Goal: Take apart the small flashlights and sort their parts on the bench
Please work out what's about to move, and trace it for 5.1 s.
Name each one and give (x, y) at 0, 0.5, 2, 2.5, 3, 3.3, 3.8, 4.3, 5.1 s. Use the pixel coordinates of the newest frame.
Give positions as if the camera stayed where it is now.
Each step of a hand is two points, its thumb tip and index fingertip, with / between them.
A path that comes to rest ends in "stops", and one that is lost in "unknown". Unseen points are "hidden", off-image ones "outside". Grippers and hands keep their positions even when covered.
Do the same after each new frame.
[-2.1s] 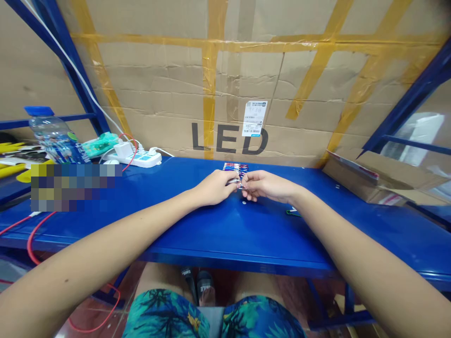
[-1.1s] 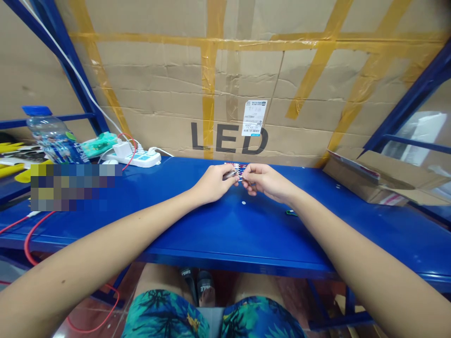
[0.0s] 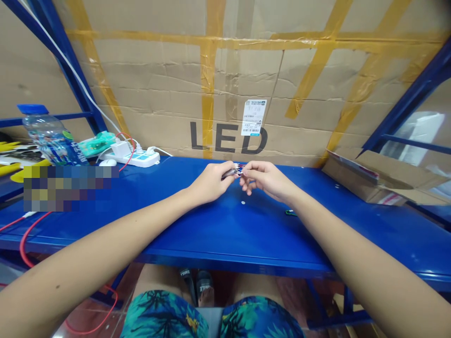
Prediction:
left hand: (235, 176)/(230, 179) (237, 176)/(231, 180) (234, 178)/(242, 175) (230, 173)/(235, 170) (227, 173)/(231, 170) (239, 175)/(240, 172) (237, 172)/(239, 173) (236, 171)/(239, 166) (232, 169)/(232, 165)
right hand: (240, 173)/(245, 176) (239, 173)/(248, 176) (246, 177)/(249, 181) (249, 171)/(251, 176) (247, 170)/(248, 174) (243, 170)/(244, 175) (243, 169)/(244, 176) (248, 163)/(248, 168) (243, 173)/(242, 173)

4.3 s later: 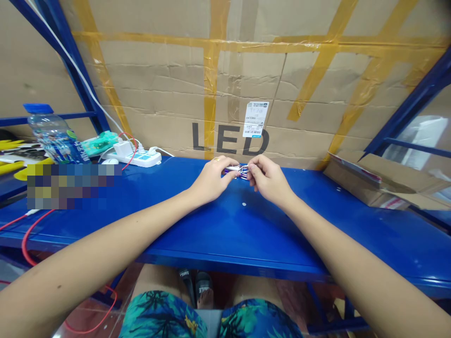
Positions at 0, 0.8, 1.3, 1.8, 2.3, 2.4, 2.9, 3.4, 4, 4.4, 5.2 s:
silver pen flashlight: (235, 169) (235, 170) (239, 173) (239, 176) stops
left hand: (238, 172)/(240, 168) (233, 170)/(234, 166) (240, 178)/(243, 167) (215, 140)/(237, 153) (221, 143)/(237, 157) stops
right hand: (249, 165)/(249, 170) (244, 174)/(243, 174) (241, 176)/(249, 185) (244, 177)/(242, 183) stops

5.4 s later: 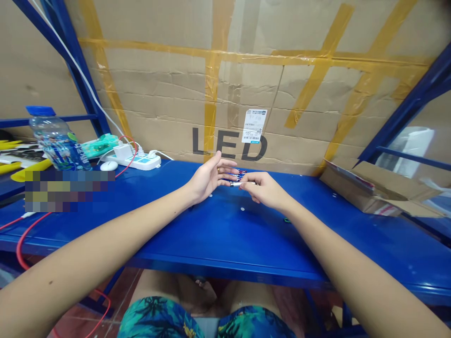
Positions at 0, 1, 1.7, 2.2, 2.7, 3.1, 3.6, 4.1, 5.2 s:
silver pen flashlight: (237, 184) (243, 176) (240, 180) (239, 180) (237, 181) (237, 175) (235, 162) (234, 167) (236, 167)
left hand: (221, 148)/(238, 165) (219, 146)/(237, 163) (236, 181)/(234, 180) (233, 179)/(231, 179) (229, 181)/(233, 180) (229, 175)/(232, 178) (229, 162)/(232, 161) (225, 166)/(230, 169) (228, 163)/(233, 166)
right hand: (241, 184)/(242, 191) (249, 177)/(249, 185) (242, 183)/(241, 184) (247, 187)/(246, 183) (248, 186)/(242, 182) (250, 178)/(246, 176) (246, 165)/(241, 165) (247, 169)/(239, 170) (250, 169)/(239, 166)

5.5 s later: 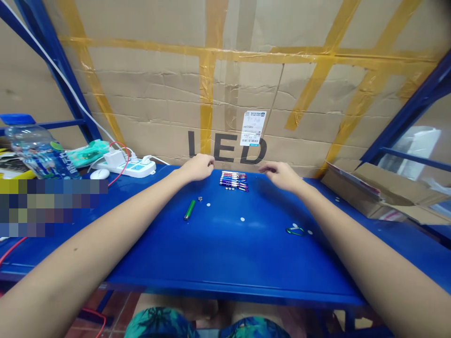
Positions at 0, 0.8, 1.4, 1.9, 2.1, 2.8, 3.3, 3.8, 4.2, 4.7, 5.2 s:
green pen flashlight: (190, 209) (185, 212) (240, 192) (248, 191) (249, 191) (250, 192) (247, 196) (246, 197) stops
left hand: (213, 167)/(214, 169) (188, 217)/(185, 216) (239, 197)/(236, 199) (227, 193)/(231, 190) (235, 195)/(237, 191) (233, 198)/(234, 198) (229, 197)/(233, 200) (227, 202)/(233, 203) (223, 203)/(231, 207) (224, 205)/(226, 208) (242, 205)/(245, 205)
right hand: (268, 172)/(259, 172) (262, 190)/(253, 193) (232, 205)/(233, 206) (249, 200)/(252, 201) (251, 199)/(251, 202) (251, 199)/(251, 202) (250, 204)/(244, 201) (247, 207)/(240, 206) stops

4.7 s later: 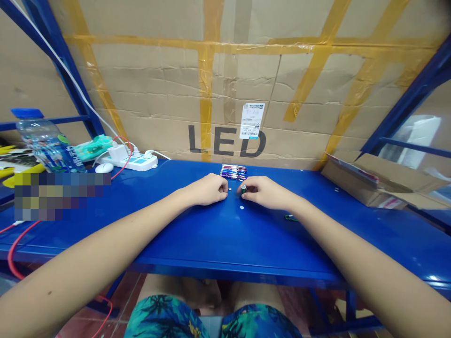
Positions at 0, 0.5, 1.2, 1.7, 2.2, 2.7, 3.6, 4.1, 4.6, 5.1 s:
green pen flashlight: (244, 190) (243, 191) (244, 192) (244, 192) (245, 192) (245, 193) (243, 196) (253, 185) (252, 184) (250, 189)
left hand: (224, 195)/(225, 197) (240, 192)/(243, 192) (242, 194)/(245, 195) (241, 194)/(244, 195) (241, 195)/(244, 195) (241, 198)/(239, 195) (232, 199)/(233, 203) (239, 204)/(241, 202) (241, 191)/(244, 190) (247, 190)/(250, 191)
right hand: (244, 195)/(238, 196) (245, 196)/(237, 197) (244, 197)/(237, 199) (245, 197)/(238, 200) (245, 197)/(239, 198) (248, 193)/(238, 196) (241, 196)/(241, 197) (251, 182)/(255, 184) (251, 188)/(249, 188) (246, 193)/(245, 190)

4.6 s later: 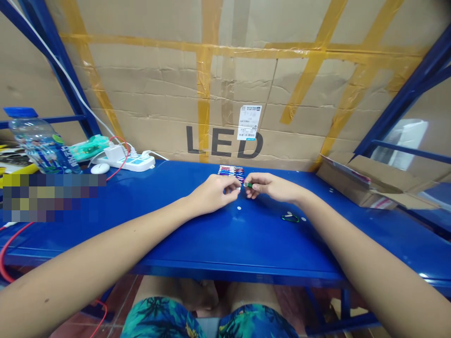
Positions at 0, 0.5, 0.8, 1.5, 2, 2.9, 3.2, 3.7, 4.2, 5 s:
green pen flashlight: (249, 185) (247, 190) (247, 190) (246, 190) (244, 195) (249, 188) (250, 188) (249, 195) (238, 182) (241, 192)
left hand: (238, 191)/(241, 191) (244, 191)/(247, 192) (244, 192)/(246, 193) (244, 192)/(247, 190) (237, 203)/(236, 201) (244, 194)/(244, 195) (245, 197)/(247, 199) (248, 199)/(252, 194) (228, 175)/(228, 173) (217, 191)/(217, 193)
right hand: (248, 189)/(246, 189) (244, 193)/(243, 191) (244, 194)/(243, 192) (244, 194)/(243, 192) (249, 193)/(241, 194) (251, 189)/(250, 185) (252, 189)/(250, 184) (252, 195)/(248, 190) (234, 189)/(232, 187) (238, 197)/(232, 199)

